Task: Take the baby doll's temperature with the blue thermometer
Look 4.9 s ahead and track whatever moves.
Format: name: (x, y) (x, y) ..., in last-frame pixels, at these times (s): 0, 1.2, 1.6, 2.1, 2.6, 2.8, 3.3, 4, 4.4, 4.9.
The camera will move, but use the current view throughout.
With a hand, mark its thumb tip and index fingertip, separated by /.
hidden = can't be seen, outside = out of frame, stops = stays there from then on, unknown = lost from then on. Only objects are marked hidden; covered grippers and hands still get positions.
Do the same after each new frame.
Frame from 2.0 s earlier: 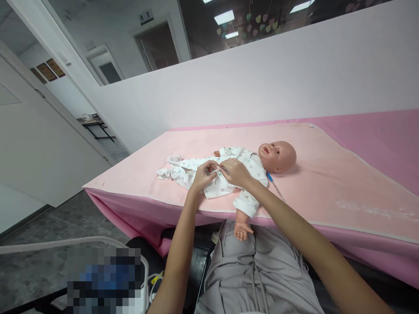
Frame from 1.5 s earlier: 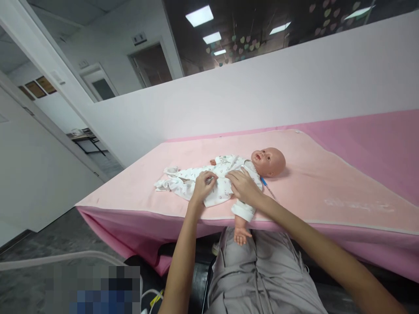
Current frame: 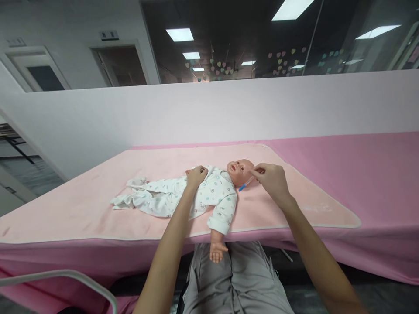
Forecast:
blue thermometer: (248, 182) (231, 168) (263, 140) (246, 191) (241, 195) stops
left hand: (206, 170)/(207, 172) (206, 170)/(206, 172) (206, 170)/(206, 172) (211, 167)/(213, 169) (219, 178)/(219, 176) (218, 179)/(219, 177) (218, 178)/(219, 177) (217, 176)/(219, 176) stops
right hand: (251, 170)/(253, 177) (231, 152)/(231, 170) (266, 115)/(251, 146) (244, 189)/(247, 194) (237, 206)/(236, 194) (237, 206)/(236, 195) (229, 181)/(223, 178) (219, 180)/(211, 171) stops

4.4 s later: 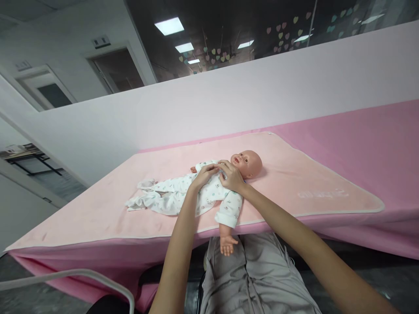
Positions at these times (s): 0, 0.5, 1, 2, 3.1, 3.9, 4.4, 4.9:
left hand: (220, 170)/(223, 168) (221, 169)/(224, 168) (221, 170)/(224, 168) (220, 168)/(222, 171) (209, 181)/(209, 180) (212, 180)/(212, 177) (205, 178)/(208, 178) (197, 191)/(199, 189)

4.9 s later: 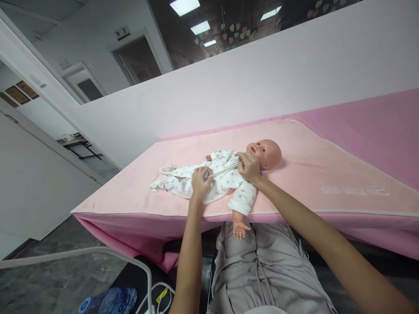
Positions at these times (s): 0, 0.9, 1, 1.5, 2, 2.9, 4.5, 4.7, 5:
blue thermometer: (261, 173) (261, 173) (261, 173) (261, 173) (261, 173) (265, 181) hidden hidden hidden
left hand: (211, 177)/(213, 176) (211, 177)/(211, 176) (210, 175)/(211, 175) (214, 174)/(215, 174) (212, 174)/(212, 175) (236, 156)/(235, 160) (223, 155)/(221, 152) (225, 155)/(221, 154) (232, 151)/(224, 152)
right hand: (243, 162)/(235, 157) (243, 162)/(235, 158) (243, 162)/(235, 158) (242, 162)/(234, 158) (242, 161)/(234, 156) (270, 188)/(274, 192) (232, 158)/(231, 159) (234, 159)/(231, 161) (243, 164)/(239, 166)

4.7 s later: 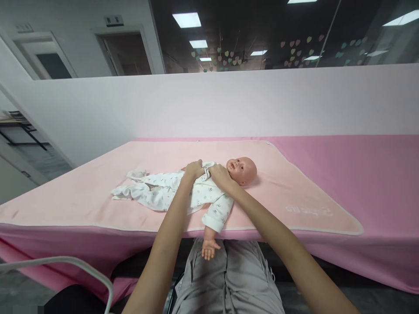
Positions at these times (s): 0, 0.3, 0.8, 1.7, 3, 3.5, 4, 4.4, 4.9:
right hand: (214, 172)/(211, 174) (222, 179)/(218, 179) (244, 155)/(241, 159) (246, 160)/(243, 152) (255, 161)/(252, 156) (247, 157)/(243, 156) (256, 155)/(249, 157) (245, 160)/(242, 157) (245, 160)/(242, 156)

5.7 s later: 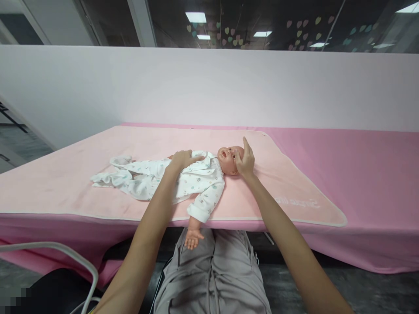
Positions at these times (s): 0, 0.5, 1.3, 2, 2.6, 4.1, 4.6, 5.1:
left hand: (204, 158)/(192, 158) (204, 158)/(192, 157) (204, 158)/(192, 157) (204, 158)/(192, 158) (204, 158)/(192, 157) (195, 148)/(198, 145) (190, 143)/(194, 147) (191, 147)/(193, 149)
right hand: (237, 150)/(241, 139) (237, 149)/(234, 146) (237, 150)/(234, 146) (237, 150)/(234, 146) (244, 146)/(239, 150) (226, 141)/(222, 139) (224, 152)/(221, 146) (225, 152)/(221, 146)

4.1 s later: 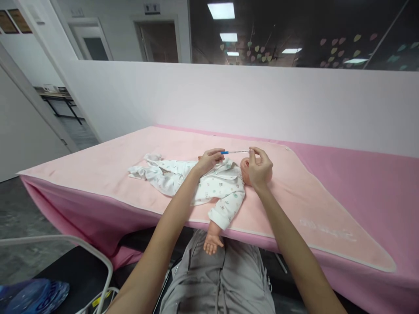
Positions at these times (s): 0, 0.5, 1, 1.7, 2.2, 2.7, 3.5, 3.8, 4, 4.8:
blue thermometer: (236, 152) (233, 156) (233, 157) (232, 157) (232, 158) (233, 158) (234, 157) (233, 158) stops
right hand: (254, 151)/(250, 148) (250, 161)/(247, 155) (251, 162)/(247, 155) (250, 163)/(245, 157) stops

